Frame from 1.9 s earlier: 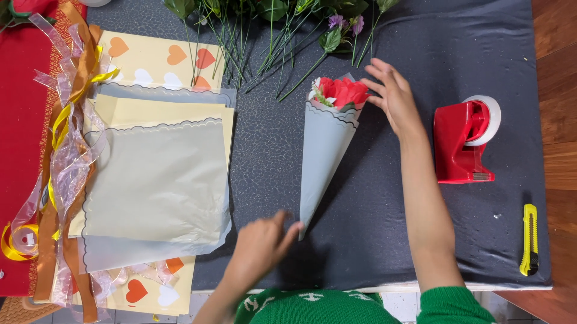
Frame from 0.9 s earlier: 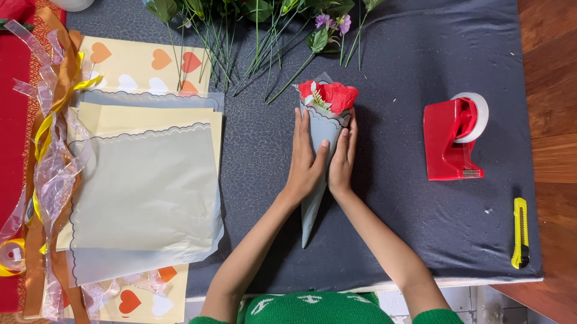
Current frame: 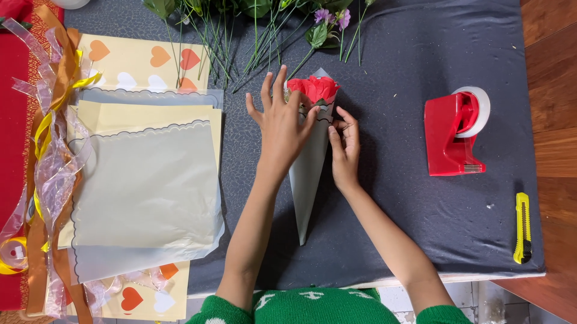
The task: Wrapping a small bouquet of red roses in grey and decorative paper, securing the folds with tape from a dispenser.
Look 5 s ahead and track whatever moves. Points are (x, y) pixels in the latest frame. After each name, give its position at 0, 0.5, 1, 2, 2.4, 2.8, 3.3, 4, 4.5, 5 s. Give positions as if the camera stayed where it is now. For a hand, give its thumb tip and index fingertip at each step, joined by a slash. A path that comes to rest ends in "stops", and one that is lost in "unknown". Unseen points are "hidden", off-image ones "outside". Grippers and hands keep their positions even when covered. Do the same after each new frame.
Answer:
left hand: (318, 110)/(305, 108) (314, 108)/(305, 112) (310, 107)/(296, 113) (307, 105)/(293, 114) (305, 107)/(290, 115) (319, 117)/(294, 111) (309, 117)/(285, 95) (307, 120)/(297, 77) (311, 120)/(295, 75) (313, 117)/(294, 74)
right hand: (332, 128)/(338, 108) (323, 129)/(324, 130) (329, 125)/(327, 130) (329, 123)/(327, 129) (331, 122)/(327, 128) (326, 125)/(324, 129) (321, 129)/(320, 127) (311, 136)/(312, 127) (306, 141)/(313, 128) (304, 143)/(314, 129)

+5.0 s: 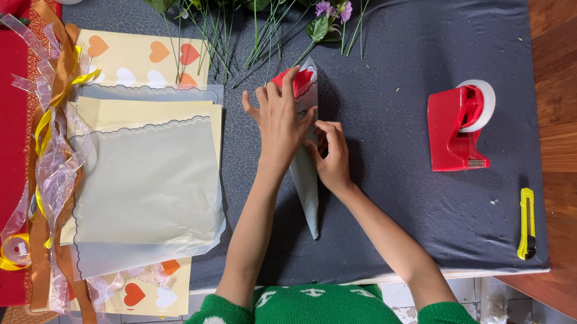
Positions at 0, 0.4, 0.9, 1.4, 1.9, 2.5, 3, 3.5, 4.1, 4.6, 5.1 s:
red rose bouquet in grey paper cone: (303, 146) (303, 144) (304, 144) (305, 143) (305, 143) (306, 141) (307, 139) (306, 139) (306, 139) (310, 140) (323, 140)
left hand: (313, 112)/(293, 68) (312, 109)/(291, 68) (312, 108)/(290, 68) (314, 107)/(292, 67) (313, 105)/(290, 68) (313, 103)/(289, 66) (313, 102)/(288, 66) (312, 98)/(291, 68) (312, 98)/(291, 66) (317, 105)/(297, 67) (338, 115)/(324, 73)
right hand: (304, 139)/(314, 124) (309, 138)/(314, 125) (313, 137)/(314, 124) (319, 134)/(316, 124) (316, 135)/(315, 125) (318, 144)/(318, 132) (332, 184)/(329, 171) (327, 212)/(328, 194) (318, 216)/(324, 212) (350, 203)/(340, 204) (316, 54)/(314, 61)

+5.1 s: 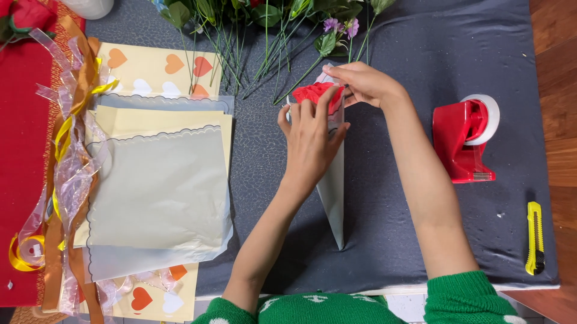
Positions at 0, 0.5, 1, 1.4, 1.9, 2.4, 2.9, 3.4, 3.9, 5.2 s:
red rose bouquet in grey paper cone: (330, 151) (351, 134) (365, 148) (372, 158) (378, 155) (368, 160) (378, 162) (370, 154) (373, 149) (330, 129)
left hand: (345, 127)/(333, 87) (351, 219)/(300, 160) (332, 196)/(328, 188) (331, 200)/(313, 198) (333, 201)/(319, 191) (329, 200)/(319, 191) (329, 201)/(317, 193) (330, 201)/(316, 194) (328, 202)/(315, 194) (311, 217)/(303, 203)
right hand: (324, 69)/(322, 75) (354, 41)/(336, 50) (377, 55)/(354, 64) (399, 65)/(384, 39) (419, 68)/(403, 73) (384, 177)/(363, 141) (431, 245)/(430, 155) (419, 190)/(387, 158) (463, 122)/(449, 66) (358, 46)/(352, 50)

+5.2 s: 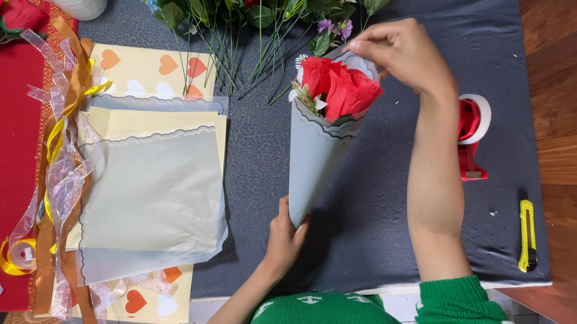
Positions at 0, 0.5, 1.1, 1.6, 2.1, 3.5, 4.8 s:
red rose bouquet in grey paper cone: (325, 128) (317, 134) (317, 133) (319, 137) (315, 144) (322, 139) (326, 153)
left hand: (307, 216)/(299, 202) (305, 217)/(290, 221) (311, 229)/(293, 237) (308, 224)/(291, 217) (309, 222)/(300, 198) (318, 216)/(306, 187) (342, 120)/(344, 100)
right hand: (351, 45)/(346, 50) (334, 75)/(329, 76) (329, 73)/(326, 76) (351, 56)/(341, 57) (301, 106)/(312, 93) (335, 119)/(340, 114) (337, 174)/(339, 159)

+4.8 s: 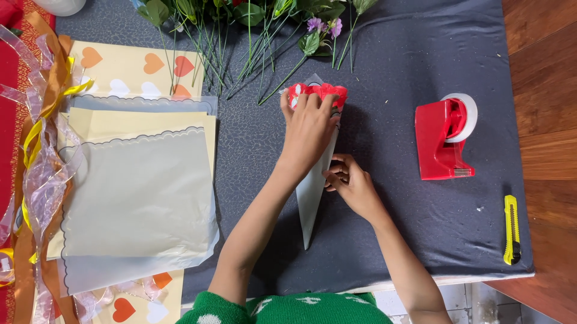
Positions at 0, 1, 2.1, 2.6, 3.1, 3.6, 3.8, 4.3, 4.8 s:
red rose bouquet in grey paper cone: (316, 153) (292, 149) (302, 139) (282, 148) (281, 151) stops
left hand: (332, 119)/(333, 99) (296, 129)/(276, 118) (302, 112)/(287, 73) (270, 146)/(261, 139) (256, 165)/(246, 155) (251, 165)/(229, 152) (255, 167)/(236, 152) (248, 173)/(226, 157) (248, 168)/(238, 155)
right hand: (327, 174)/(329, 159) (307, 188)/(312, 187) (324, 209)/(333, 193) (351, 177)/(354, 172) (350, 173)/(350, 166) (348, 175)/(346, 168) stops

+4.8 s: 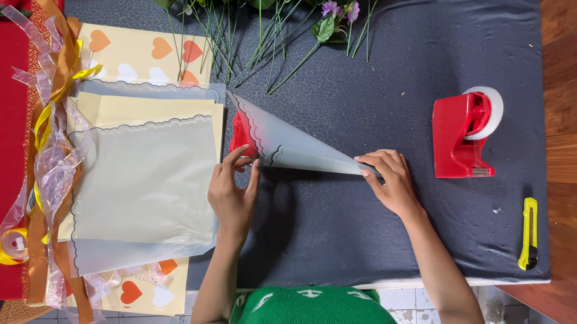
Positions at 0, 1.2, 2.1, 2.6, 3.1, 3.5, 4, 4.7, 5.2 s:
left hand: (256, 161)/(246, 148) (272, 162)/(273, 157) (274, 163)/(278, 152) (267, 163)/(270, 147) stops
right hand: (361, 170)/(356, 161) (363, 168)/(354, 156) (364, 167)/(355, 156) (355, 179)/(349, 163) (504, 160)/(506, 151) (488, 152)/(472, 153) (502, 146)/(490, 149) (477, 180)/(466, 184) (467, 186)/(457, 189)

